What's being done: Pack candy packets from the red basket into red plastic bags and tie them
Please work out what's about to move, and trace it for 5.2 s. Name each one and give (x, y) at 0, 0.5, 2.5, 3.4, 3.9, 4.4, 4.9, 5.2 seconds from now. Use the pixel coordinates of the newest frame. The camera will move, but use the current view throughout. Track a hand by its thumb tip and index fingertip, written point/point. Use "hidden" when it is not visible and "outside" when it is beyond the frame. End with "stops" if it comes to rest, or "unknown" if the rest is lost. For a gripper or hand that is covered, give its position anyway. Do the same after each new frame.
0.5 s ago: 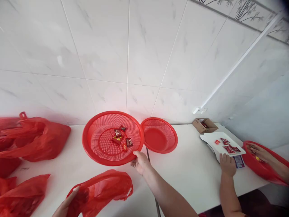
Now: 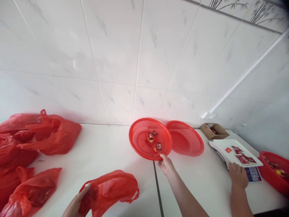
red plastic bag: (111, 190) (116, 178) (114, 175) (109, 174) (107, 172) (100, 171) (103, 173) (116, 195)
red plastic basket: (150, 139) (171, 174) (164, 180) stops
handful of candy packets: (154, 140) (175, 171) hidden (110, 170) (108, 168) (99, 171) hidden hidden
small red candy packet: (155, 149) (176, 185) hidden (176, 189) (176, 189) hidden hidden hidden
left hand: (93, 185)/(95, 186) (103, 172)/(103, 171) (97, 182)/(97, 180) (95, 180)/(97, 176) (89, 179)/(89, 174) (76, 170)/(75, 172) (86, 169)/(84, 172) (104, 179)/(107, 179)
right hand: (160, 153)/(158, 151) (183, 205)/(182, 205) (168, 172)/(168, 166) (118, 166)/(118, 163) (128, 162)/(131, 155) (117, 148)/(119, 150) (124, 146)/(124, 151) (108, 173)/(103, 179)

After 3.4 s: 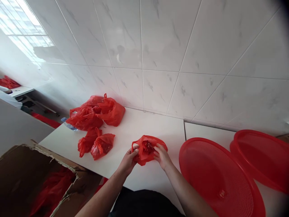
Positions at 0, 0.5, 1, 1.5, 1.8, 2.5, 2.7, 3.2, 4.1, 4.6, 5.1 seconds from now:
red plastic bag: (148, 149) (146, 147) (144, 144) (148, 146) (159, 167) (155, 162) (157, 163) (158, 164) (157, 165) (143, 156) (141, 161)
left hand: (139, 150)/(139, 147) (135, 147)/(134, 144) (128, 137)/(127, 139) (137, 138)/(136, 140) (149, 150)/(151, 152) (148, 150)/(148, 151) (150, 150)/(150, 152) (148, 154)/(149, 155) (151, 169)/(156, 163) (136, 155)/(138, 150) (132, 163)/(137, 154)
right hand: (155, 146)/(154, 144) (162, 146)/(166, 141) (159, 130)/(159, 133) (165, 130)/(165, 134) (153, 148)/(148, 151) (157, 148)/(153, 156) (159, 149)/(154, 155) (157, 151)/(152, 147) (166, 170)/(164, 167) (209, 172)/(206, 168) unknown

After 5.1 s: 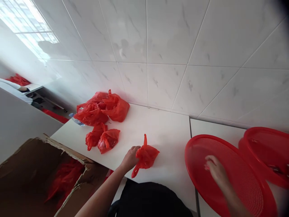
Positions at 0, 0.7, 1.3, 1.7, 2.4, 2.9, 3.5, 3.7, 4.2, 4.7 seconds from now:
red plastic bag: (146, 156) (152, 151) (156, 153) (155, 149) (154, 150) (154, 151) (155, 152) (159, 161) (164, 159) (159, 166)
left hand: (137, 158)/(142, 149) (134, 148)/(139, 146) (150, 147)/(153, 147) (143, 146)/(141, 146) (141, 152)/(145, 155) (136, 151)/(140, 154) (137, 142)/(138, 142) (152, 146)/(152, 144) (154, 144)/(154, 144) (157, 144)/(161, 148)

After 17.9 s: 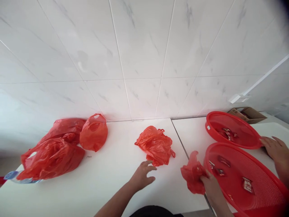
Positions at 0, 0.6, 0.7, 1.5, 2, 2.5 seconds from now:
red plastic bag: (194, 175) (186, 175) (184, 172) (177, 171) (175, 169) (168, 172)
left hand: (153, 180)/(158, 171) (161, 152)/(159, 147) (166, 156)/(162, 150) (162, 164)/(160, 164) (164, 168)/(160, 170) (156, 165)/(158, 165)
right hand: (198, 175)/(196, 170) (189, 167)/(183, 165) (186, 166)/(181, 163) (194, 170)/(195, 163) (177, 177)/(177, 182) (174, 167)/(172, 170)

